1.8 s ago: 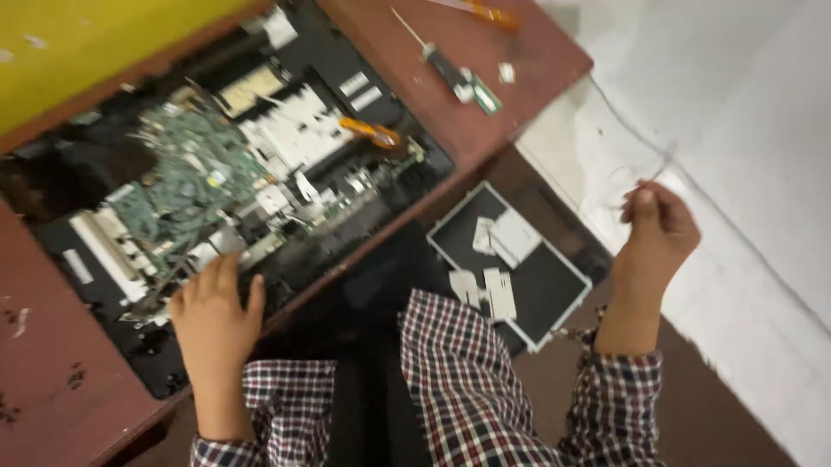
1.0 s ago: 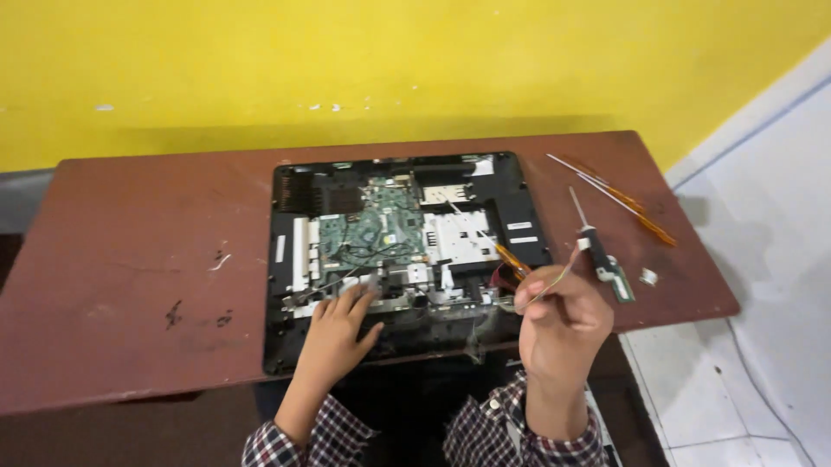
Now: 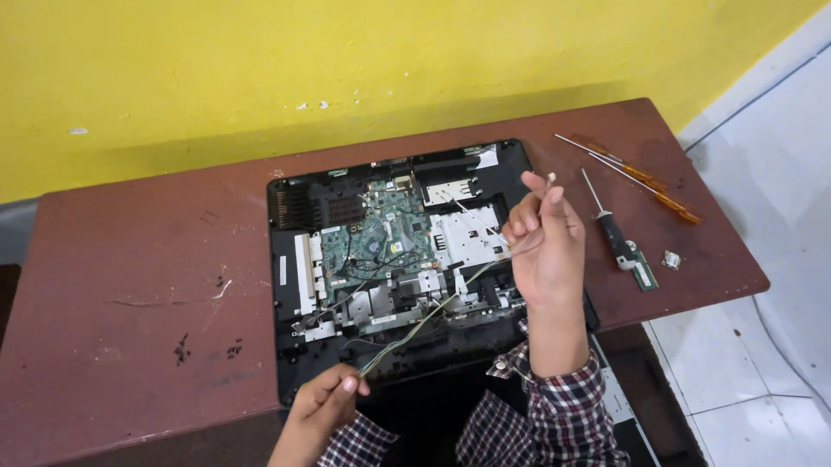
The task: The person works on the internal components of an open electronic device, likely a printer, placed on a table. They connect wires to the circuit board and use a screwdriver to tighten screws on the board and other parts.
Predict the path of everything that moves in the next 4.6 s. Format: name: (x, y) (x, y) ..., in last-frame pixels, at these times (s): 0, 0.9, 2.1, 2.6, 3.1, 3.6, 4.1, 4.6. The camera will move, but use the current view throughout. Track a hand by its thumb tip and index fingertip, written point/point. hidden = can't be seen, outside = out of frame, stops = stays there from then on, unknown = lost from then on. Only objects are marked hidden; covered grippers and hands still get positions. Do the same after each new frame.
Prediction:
multicolored wire bundle with white connectors: (441, 306) (426, 298) (422, 436) (433, 445) (416, 444) (421, 430) (414, 421) (409, 438)
left hand: (352, 380)/(367, 396) (364, 364)/(379, 375) (433, 364)/(432, 357) (437, 404)/(433, 400) (416, 414)/(420, 410) (415, 398)/(423, 393) (414, 383)/(417, 375) (414, 360)/(416, 352)
right hand: (557, 193)/(526, 179) (503, 241)/(503, 233) (458, 349)/(452, 359) (451, 414)/(448, 405) (442, 412)/(442, 413) (431, 402)/(436, 394) (439, 371)/(437, 378) (436, 356)/(433, 365)

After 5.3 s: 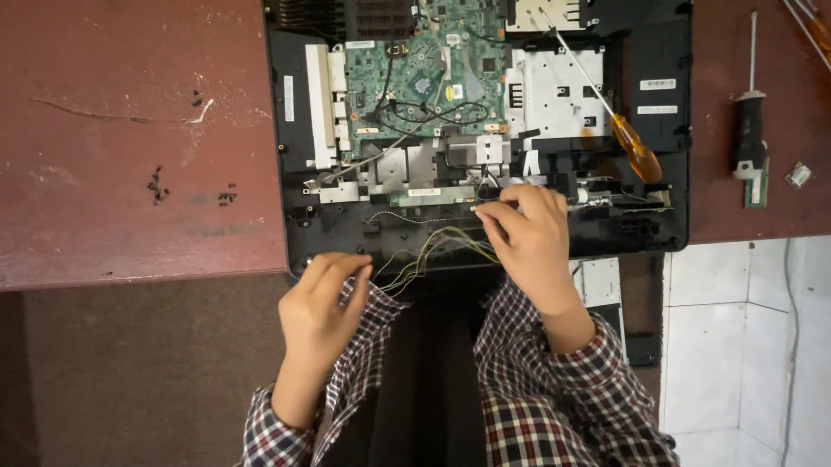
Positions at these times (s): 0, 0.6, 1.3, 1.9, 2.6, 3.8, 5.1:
multicolored wire bundle with white connectors: (439, 241) (433, 229) (431, 229) (432, 230) (437, 235) (423, 230) (464, 214)
left hand: (364, 267)/(367, 261) (380, 255)/(384, 250) (379, 254)/(384, 250) (382, 252)/(385, 250) (407, 264)/(410, 255) (235, 228)/(259, 230) (214, 209)/(214, 212)
right hand: (483, 210)/(487, 214) (468, 203)/(475, 210) (468, 203)/(479, 213) (466, 205)/(473, 206) (476, 235)/(474, 227) (601, 199)/(595, 195) (689, 217)/(694, 214)

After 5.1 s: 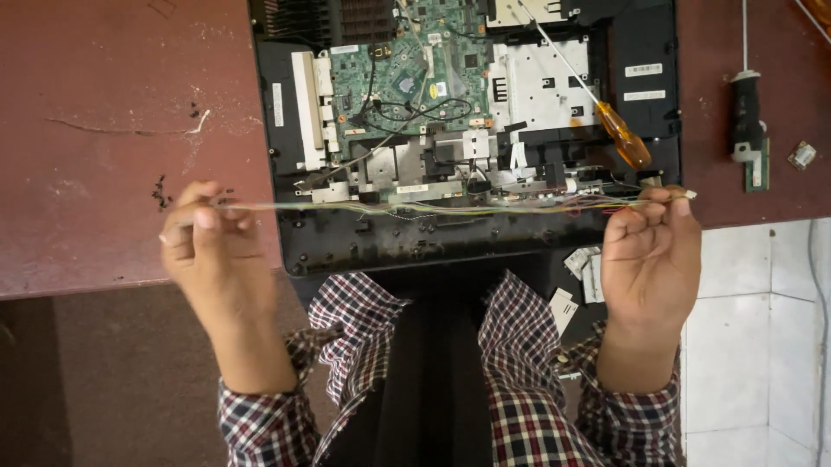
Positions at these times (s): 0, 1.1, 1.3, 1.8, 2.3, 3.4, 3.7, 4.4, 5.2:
multicolored wire bundle with white connectors: (448, 209) (511, 207) (509, 200) (501, 187) (495, 162) (543, 175) (531, 182) (528, 165) (515, 145)
left hand: (210, 214)/(210, 216) (400, 231)/(388, 189) (418, 237)/(419, 225) (443, 259)/(440, 261) (452, 253)/(456, 263) (479, 258)/(484, 251) (463, 248)/(467, 241) (316, 214)/(315, 198) (315, 217)/(307, 203)
right hand: (678, 203)/(684, 200) (684, 197)/(683, 197) (681, 196)/(683, 195) (654, 173)/(663, 177) (511, 274)/(515, 250) (496, 232)/(484, 243) (488, 238)/(470, 250) (456, 201)/(451, 204) (453, 193)/(453, 194)

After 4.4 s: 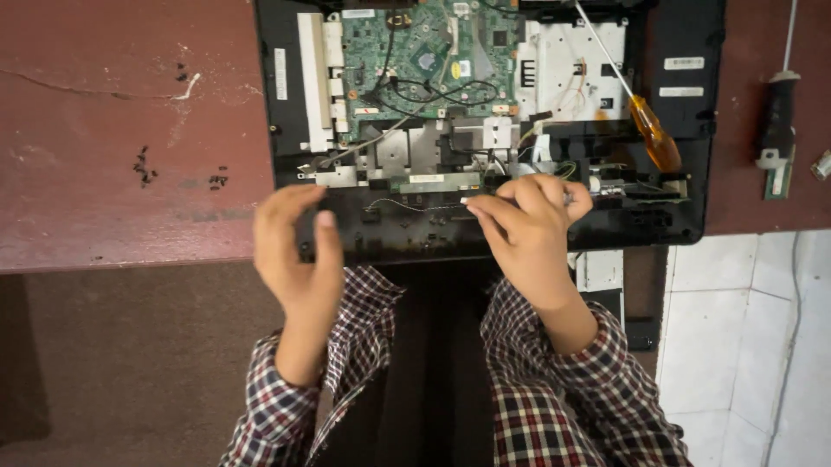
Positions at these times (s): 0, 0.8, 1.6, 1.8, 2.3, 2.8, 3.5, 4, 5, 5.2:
multicolored wire bundle with white connectors: (552, 162) (529, 135) (533, 135) (533, 138) (535, 186) stops
right hand: (475, 200)/(470, 203) (470, 189)/(471, 191) (471, 187)/(482, 166) (468, 188)/(470, 180) (494, 206)/(493, 154) (620, 209)/(628, 181) (562, 213)/(556, 201) (602, 165)/(585, 127) (738, 180)/(748, 178) (702, 208)/(707, 182)

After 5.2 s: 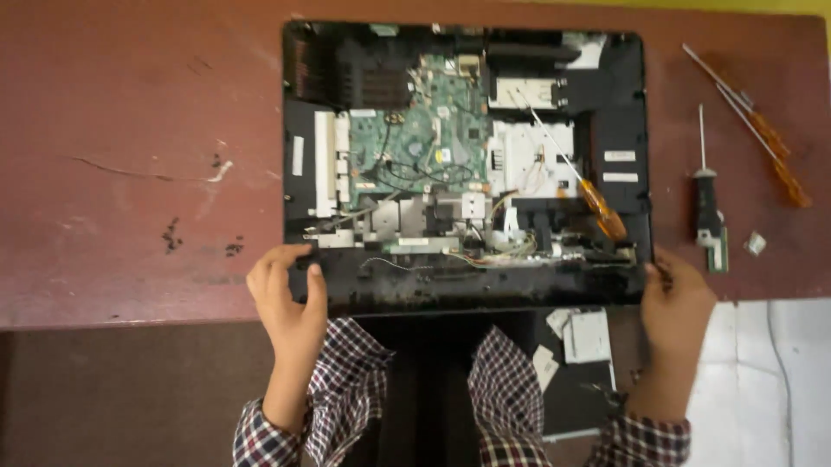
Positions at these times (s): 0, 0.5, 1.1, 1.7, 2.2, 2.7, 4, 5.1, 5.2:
black cable: (418, 173) (418, 173) (418, 173) (390, 163) (395, 180) (391, 174) (380, 175) stops
left hand: (312, 264)/(309, 251) (327, 256)/(313, 235) (321, 256)/(319, 236) (323, 260)/(322, 239) (322, 258)/(320, 238) (322, 254)/(319, 236) stops
right hand: (654, 270)/(656, 248) (571, 229)/(560, 206) (511, 162)/(503, 152) (395, 166)/(390, 159) (409, 211)/(392, 216) (396, 229)/(396, 225) (390, 229)/(396, 228) (389, 232)/(393, 234) (386, 232)/(391, 237)

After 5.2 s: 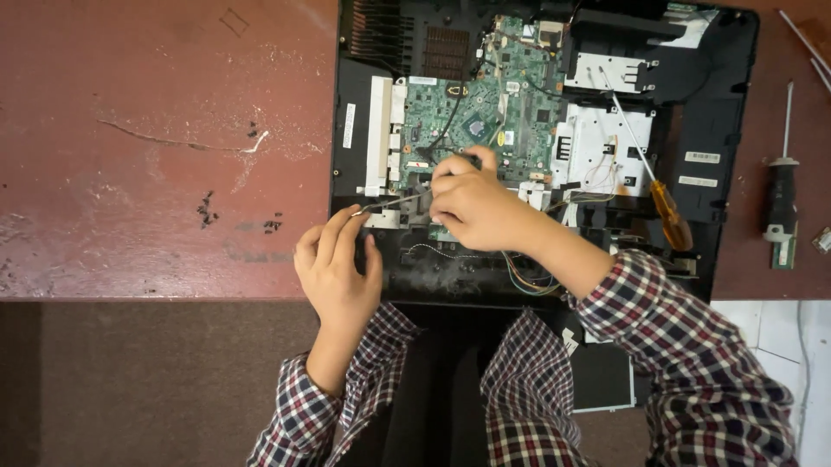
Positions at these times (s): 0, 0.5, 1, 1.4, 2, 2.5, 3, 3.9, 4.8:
black cable: (438, 154) (455, 179) (476, 209) (441, 191) (488, 139) (479, 138) (486, 135) (492, 134) (494, 148)
gray sleeved cable: (403, 197) (416, 200) (470, 230) (435, 251) (423, 248) (423, 247) (417, 239) (419, 240) (422, 212)
left hand: (365, 236)/(365, 216) (364, 244)/(370, 227) (419, 280)/(439, 273) (409, 298)/(426, 291) (429, 299)/(440, 289) (431, 297)/(444, 288) (431, 290)/(442, 284) stops
right hand: (434, 218)/(438, 223) (448, 229)/(445, 211) (503, 215)/(490, 200) (443, 186)/(447, 171) (423, 182)/(429, 172) (415, 176)/(423, 184) (415, 172)/(425, 182) (415, 164)/(424, 175) (412, 178)/(438, 163)

